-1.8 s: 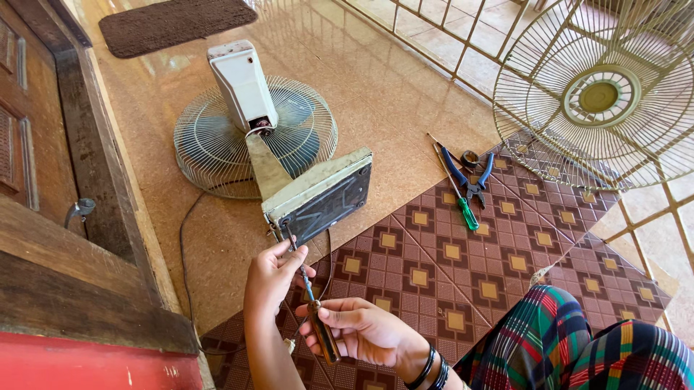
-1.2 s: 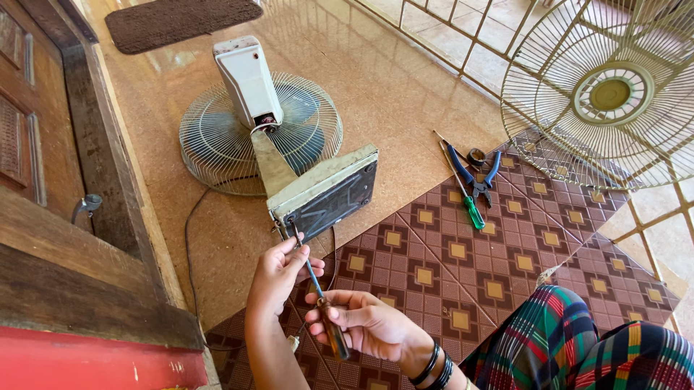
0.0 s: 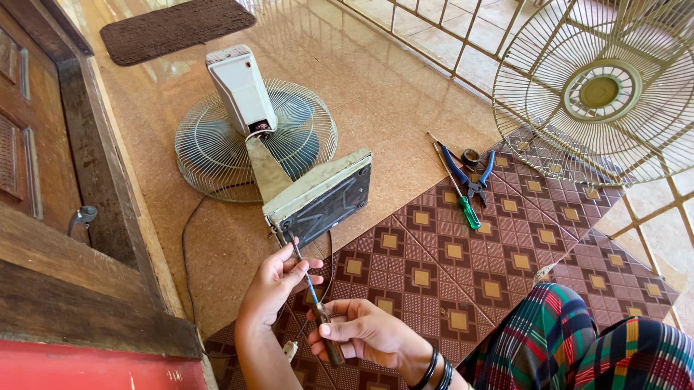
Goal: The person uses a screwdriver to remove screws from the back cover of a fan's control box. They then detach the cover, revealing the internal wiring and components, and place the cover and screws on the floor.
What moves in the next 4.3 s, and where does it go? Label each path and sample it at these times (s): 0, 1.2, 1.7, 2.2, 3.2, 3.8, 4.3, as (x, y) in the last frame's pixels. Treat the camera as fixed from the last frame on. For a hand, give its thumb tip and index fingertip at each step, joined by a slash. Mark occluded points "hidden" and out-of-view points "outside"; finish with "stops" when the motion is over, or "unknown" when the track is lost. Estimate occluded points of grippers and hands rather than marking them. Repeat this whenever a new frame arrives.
brown-handled screwdriver: (317, 304) (316, 310) (318, 307) (324, 305) (377, 266) (392, 258) (391, 258)
left hand: (306, 263)/(298, 238) (302, 262)/(302, 240) (304, 258)/(300, 241) (309, 258)/(301, 240) (294, 236)/(282, 238) (289, 231)/(287, 235) (283, 229)/(293, 232)
right hand: (324, 324)/(312, 316) (318, 340)/(307, 329) (328, 331)/(316, 322) (326, 317)/(327, 318) (373, 279)/(386, 278) (386, 269)/(397, 271) (387, 268)/(397, 272)

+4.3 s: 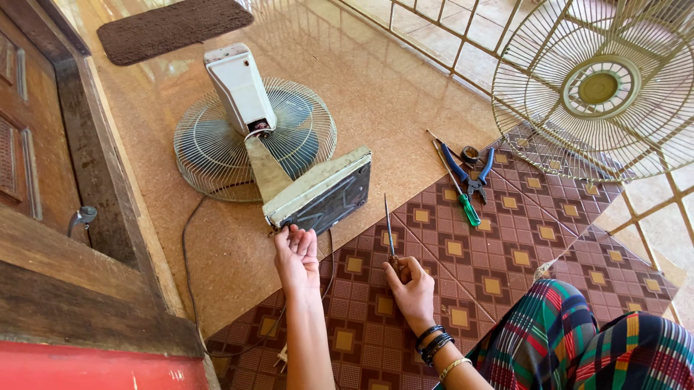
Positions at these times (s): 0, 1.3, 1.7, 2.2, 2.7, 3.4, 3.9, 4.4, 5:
brown-handled screwdriver: (391, 255) (393, 251) (392, 251) (390, 250) (387, 234) stops
small screw with black rubber foot: (286, 225) (286, 227) (286, 226) (367, 245) (370, 248) (359, 241) (357, 239) (389, 226) (426, 211)
left hand: (282, 227)/(293, 230) (288, 231)/(303, 230) (287, 231)/(304, 235) (362, 246)/(363, 242) (365, 250)/(368, 237) (356, 243)/(354, 241) (353, 241)/(352, 243) (356, 234)/(354, 244) (362, 236)/(357, 244)
right hand: (387, 265)/(397, 268) (407, 243)/(414, 265) (406, 245)/(414, 268) (395, 253)/(400, 252) (377, 261)/(378, 252) (362, 246)/(364, 242) (360, 246)/(363, 241) (402, 212)/(414, 216) (387, 264)/(409, 259)

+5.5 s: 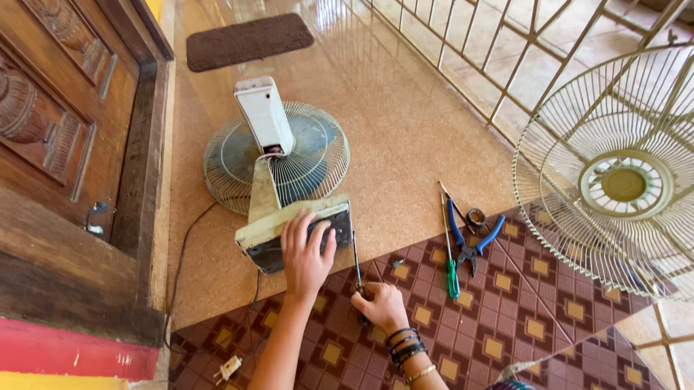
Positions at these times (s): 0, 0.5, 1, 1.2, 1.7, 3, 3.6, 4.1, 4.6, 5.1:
brown-handled screwdriver: (359, 283) (358, 281) (369, 274) (376, 268) (352, 283) (358, 282) (354, 282) (357, 282) (356, 279) (358, 276)
left hand: (333, 233)/(325, 223) (332, 218)/(323, 198) (329, 231)/(336, 236) (337, 233)/(333, 230) (342, 226)/(330, 224) (334, 228)/(330, 227) (337, 230)/(330, 229) stops
right hand: (356, 295)/(367, 298) (356, 291)/(370, 301) (371, 281)/(370, 294) (374, 278)/(371, 276) (355, 291)/(351, 296) (362, 288)/(356, 289) (357, 288)/(352, 289) (357, 286)/(353, 289) (358, 283)/(351, 293) (357, 281)/(355, 289)

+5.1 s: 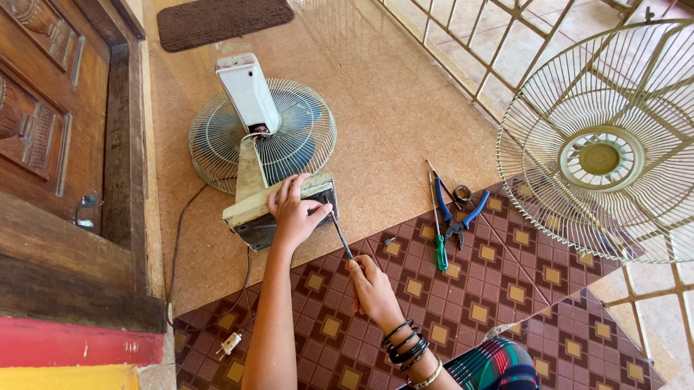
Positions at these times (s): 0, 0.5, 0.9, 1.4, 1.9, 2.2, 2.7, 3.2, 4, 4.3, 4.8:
right hand: (351, 262)/(349, 270) (353, 258)/(354, 263) (347, 262)/(346, 255) (356, 252)/(347, 255) (351, 255)/(353, 254) (353, 252)/(352, 254) (348, 252)/(353, 251) (348, 256)/(359, 248) (353, 253)/(357, 249) (355, 252)/(348, 255) (363, 246)/(347, 253)

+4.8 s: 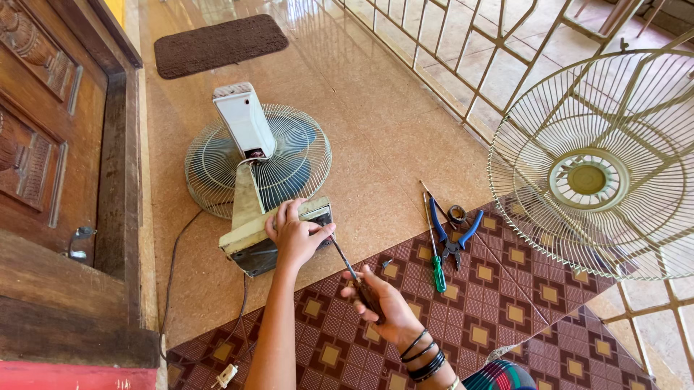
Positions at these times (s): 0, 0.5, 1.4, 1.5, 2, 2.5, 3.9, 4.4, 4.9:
left hand: (336, 230)/(321, 233) (335, 231)/(321, 233) (337, 237)/(322, 236) (336, 235)/(322, 235) (334, 237)/(321, 237) (337, 237)/(323, 237) (337, 242)/(325, 240) stops
right hand: (362, 270)/(346, 277) (360, 272)/(346, 275) (346, 281)/(348, 280) (343, 281)/(348, 278) (346, 281)/(354, 275) (344, 283)/(351, 277) (347, 285)/(350, 280) (349, 281)/(350, 278) (342, 283)/(342, 286)

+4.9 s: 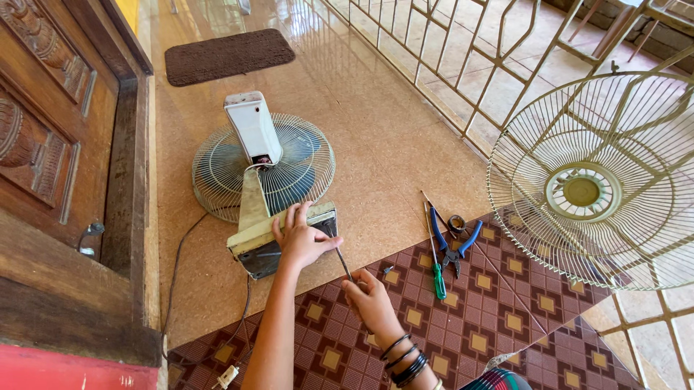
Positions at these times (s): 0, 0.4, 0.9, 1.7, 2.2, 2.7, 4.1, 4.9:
brown-handled screwdriver: (350, 278) (346, 286) (346, 288) (364, 292) hidden hidden (369, 283) (356, 283)
left hand: (343, 245)/(327, 245) (341, 243)/(330, 245) (342, 242)/(331, 246) (333, 230)/(323, 231) (325, 216)/(315, 202) (323, 212)/(316, 201) (323, 224)/(323, 207) (339, 249)/(341, 255)
right hand: (345, 282)/(345, 285) (348, 280)/(338, 282) (354, 281)/(338, 293) (360, 296)/(372, 298) (335, 239)/(339, 239) (331, 224)/(336, 225) (363, 285)/(377, 272) (359, 296)/(361, 284)

